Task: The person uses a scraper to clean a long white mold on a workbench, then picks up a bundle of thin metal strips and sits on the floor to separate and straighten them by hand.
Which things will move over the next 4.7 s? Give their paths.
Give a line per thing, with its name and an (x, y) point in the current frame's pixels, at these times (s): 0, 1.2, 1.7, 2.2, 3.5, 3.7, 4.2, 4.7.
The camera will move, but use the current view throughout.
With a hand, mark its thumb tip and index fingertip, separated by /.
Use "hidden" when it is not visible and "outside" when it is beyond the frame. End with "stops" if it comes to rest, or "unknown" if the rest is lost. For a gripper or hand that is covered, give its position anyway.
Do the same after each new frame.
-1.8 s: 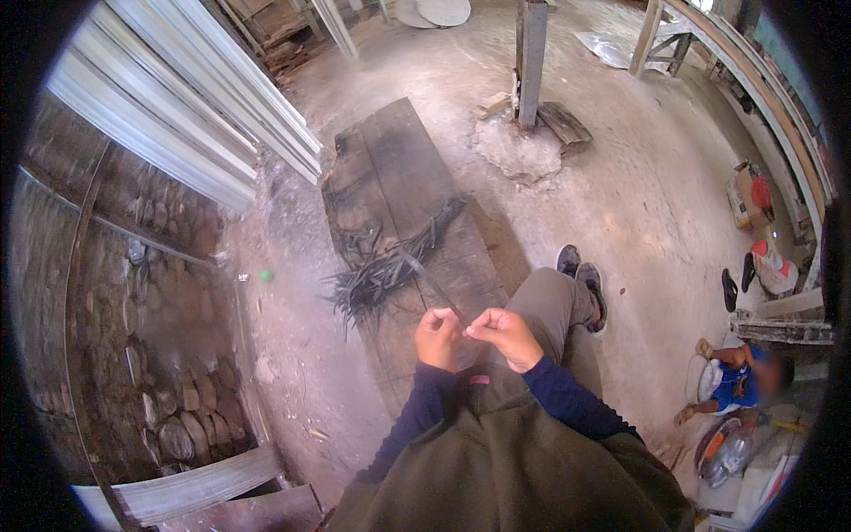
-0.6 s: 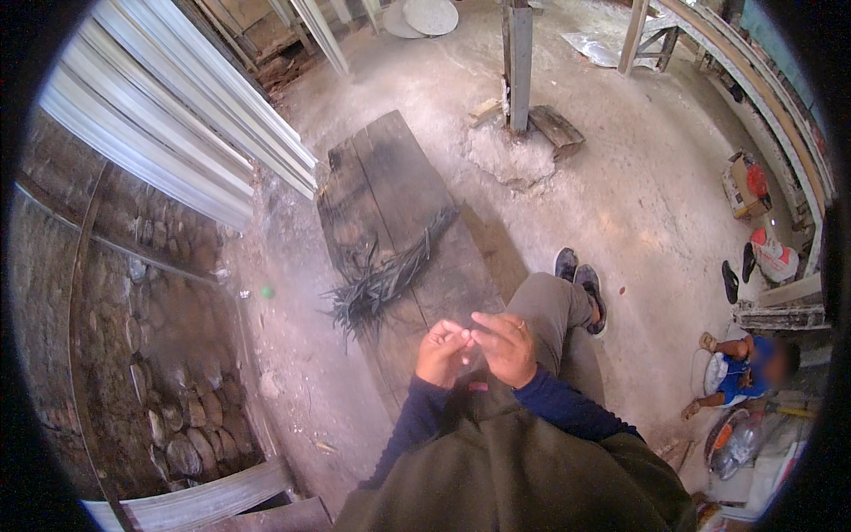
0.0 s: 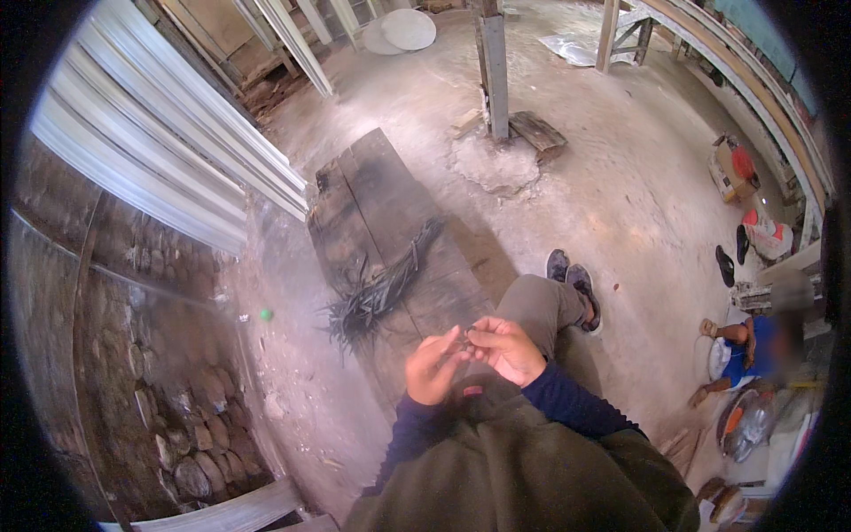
thin dark strip: (464, 340) (459, 348) (462, 352) (456, 347) (463, 358) (473, 365) (472, 339) (477, 352)
left hand: (461, 355)/(457, 330) (455, 355)/(397, 320) (456, 355)/(449, 337) (456, 354)/(450, 349) (437, 338)/(433, 336) (448, 342)/(441, 336) (442, 366)/(436, 358) (440, 337)/(439, 334)
right hand: (476, 333)/(476, 331) (467, 348)/(463, 347) (474, 346)/(464, 349) (469, 351)/(464, 337) (508, 353)/(479, 339) (509, 364)/(491, 357) (506, 317)/(503, 296) (503, 354)/(498, 357)

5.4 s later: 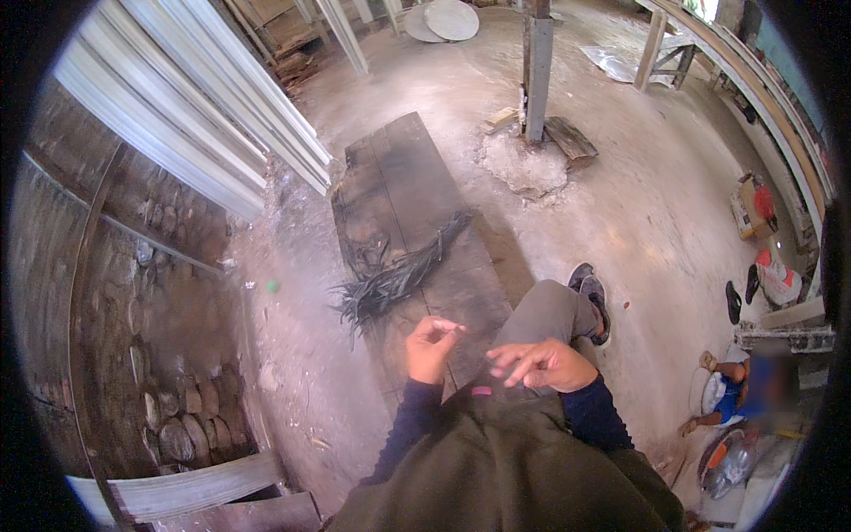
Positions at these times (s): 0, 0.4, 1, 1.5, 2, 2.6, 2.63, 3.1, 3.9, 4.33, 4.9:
thin dark strip: (479, 354) (537, 344) (502, 349) (484, 347) (527, 335) (476, 359) (480, 356) (479, 337) (517, 329) (465, 358) (510, 329)
left hand: (457, 335)/(455, 330) (501, 394)/(496, 389) (479, 351)/(480, 350) (452, 330)/(452, 327) (492, 383)/(491, 380) (459, 336)/(456, 333) (460, 339)/(458, 336) (447, 336)/(442, 338) (486, 375)/(483, 371) (440, 328)/(434, 327) (502, 378)/(499, 374)
right hand: (525, 384)/(517, 378) (548, 317)/(549, 312) (536, 340)/(537, 341) (524, 376)/(522, 370) (541, 317)/(543, 307) (508, 376)/(504, 373) (506, 368)/(503, 365) (519, 349)/(518, 342) (536, 302)/(537, 292) (502, 402)/(495, 392) (510, 293)/(509, 280)

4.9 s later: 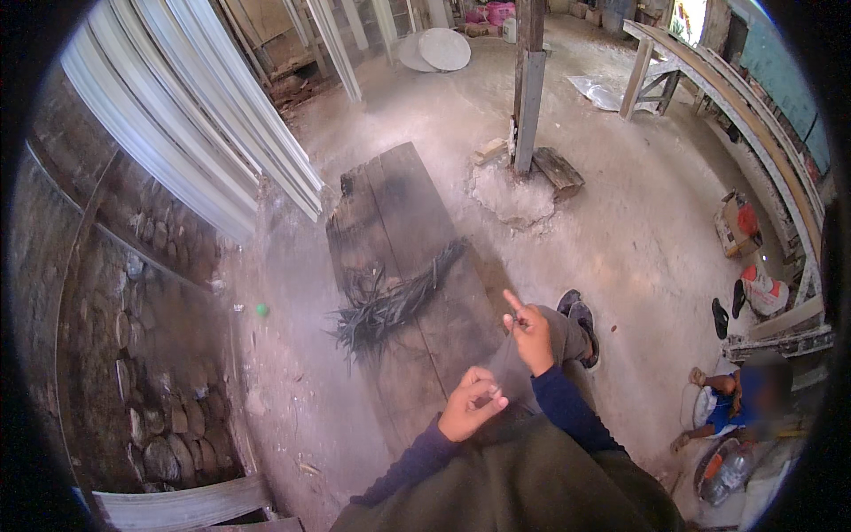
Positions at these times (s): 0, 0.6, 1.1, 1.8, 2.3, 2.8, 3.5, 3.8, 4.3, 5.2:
thin dark strip: (507, 354) (428, 396) hidden hidden hidden hidden hidden hidden hidden hidden
thin dark strip: hidden hidden hidden (410, 270) (473, 325) (528, 348) (533, 375) (537, 367) (499, 339) (484, 360)
left hand: (501, 400)/(497, 396) (399, 370)/(400, 372) (417, 369)/(410, 359) (416, 316)/(392, 292) (414, 327)/(414, 295) (492, 376)/(491, 344) (448, 386)/(449, 381) (452, 380)/(449, 378) (490, 363)/(489, 360) (488, 385)/(486, 381)
right hand: (506, 320)/(504, 307) (452, 414)/(453, 415) (463, 331)/(463, 322) (425, 262)/(416, 256) (505, 327)/(494, 317) (554, 355)/(552, 349) (625, 361)/(612, 368) (626, 331)/(615, 317) (502, 366)/(501, 363) (495, 377)/(494, 373)

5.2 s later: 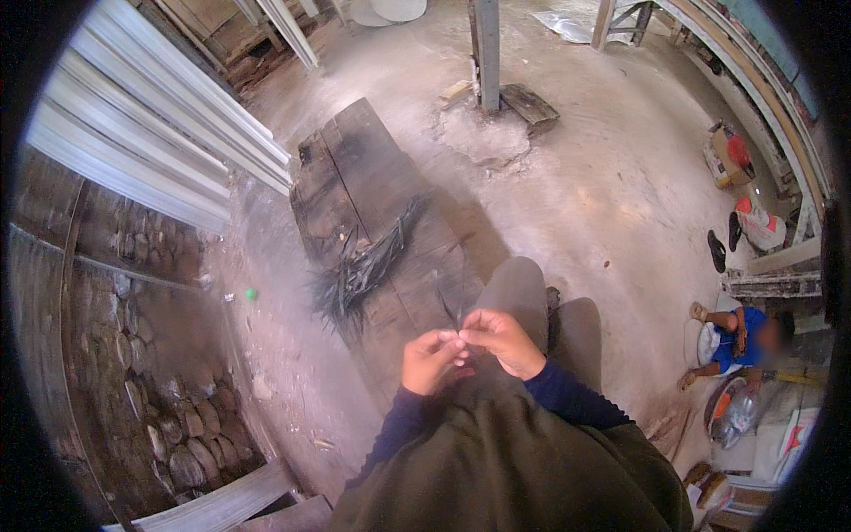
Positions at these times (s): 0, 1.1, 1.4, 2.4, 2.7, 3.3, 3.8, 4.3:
thin dark strip: (452, 317) (420, 340) (420, 333) (415, 347) (436, 329) (405, 343) (402, 336) (409, 338)
left hand: (460, 344)/(459, 339) (418, 341)/(417, 333) (419, 337)/(419, 336) (415, 342)/(413, 344) (419, 355)/(416, 349) (406, 356)/(404, 347) (400, 340)/(390, 339) (405, 345)/(403, 336)
right hand: (465, 335)/(465, 330) (437, 348)/(424, 337) (444, 358)/(426, 352) (431, 356)/(419, 349) (429, 346)/(425, 341) (409, 347)/(405, 340) (412, 341)/(410, 333) (419, 340)/(416, 335)

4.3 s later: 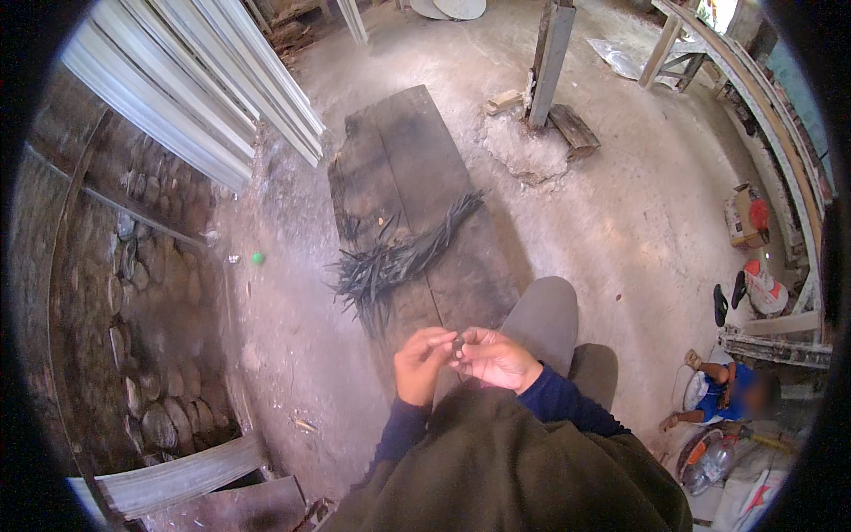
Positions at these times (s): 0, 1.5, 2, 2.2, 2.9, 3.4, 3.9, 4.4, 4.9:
thin dark strip: (457, 342) (441, 361) (444, 349) (470, 356) (417, 368) (460, 334) (449, 345) (449, 334) (463, 342)
left hand: (451, 348)/(451, 338) (417, 343)/(407, 337) (424, 348)/(421, 347) (456, 388)/(451, 386) (403, 336)/(402, 336) (439, 371)/(428, 364) (429, 333)/(425, 330) (422, 339)/(414, 338) (446, 353)/(444, 354)
right hand: (469, 345)/(466, 340) (467, 343)/(455, 339) (463, 346)/(462, 335) (476, 320)/(472, 304) (456, 407)/(445, 399) (487, 316)/(488, 307) (477, 368)/(469, 360) (486, 336)/(485, 328) (486, 355)/(485, 350)

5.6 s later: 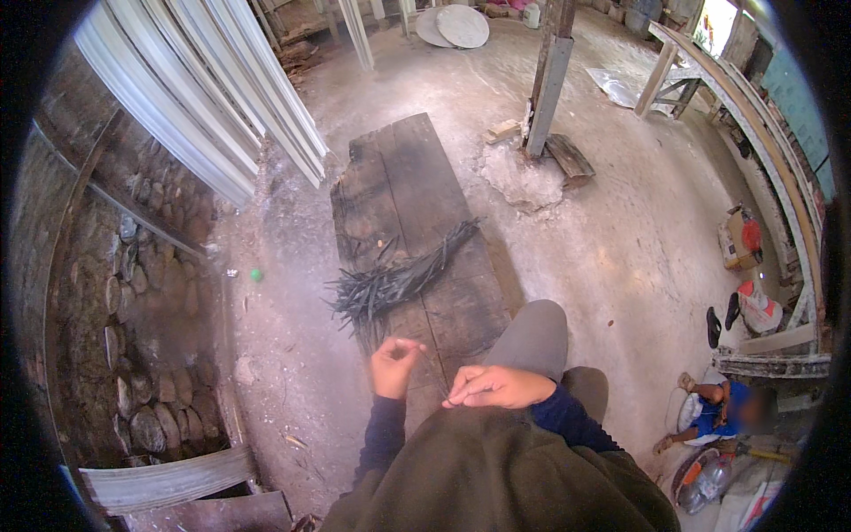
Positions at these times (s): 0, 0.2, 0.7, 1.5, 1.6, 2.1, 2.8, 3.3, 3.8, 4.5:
thin dark strip: (436, 375) (444, 377) (475, 396) (450, 362) (449, 369) (496, 357) (447, 367) (501, 357) (454, 361) hidden
left hand: (419, 348)/(415, 347) (432, 356)/(429, 353) (470, 364)/(467, 363) (424, 342)/(417, 341) (430, 342)/(425, 340) (486, 390)/(489, 389) (417, 345)/(416, 345) (493, 395)/(496, 395) (424, 360)/(426, 358) (425, 342)/(421, 335)
right hand: (469, 407)/(449, 404) (482, 415)/(452, 414) (503, 421)/(471, 426) (484, 381)/(477, 376) (485, 395)/(472, 396) (492, 320)/(499, 320) (490, 387)/(475, 381) (496, 324)/(501, 320) (489, 367)/(487, 364) (476, 331)/(477, 323)

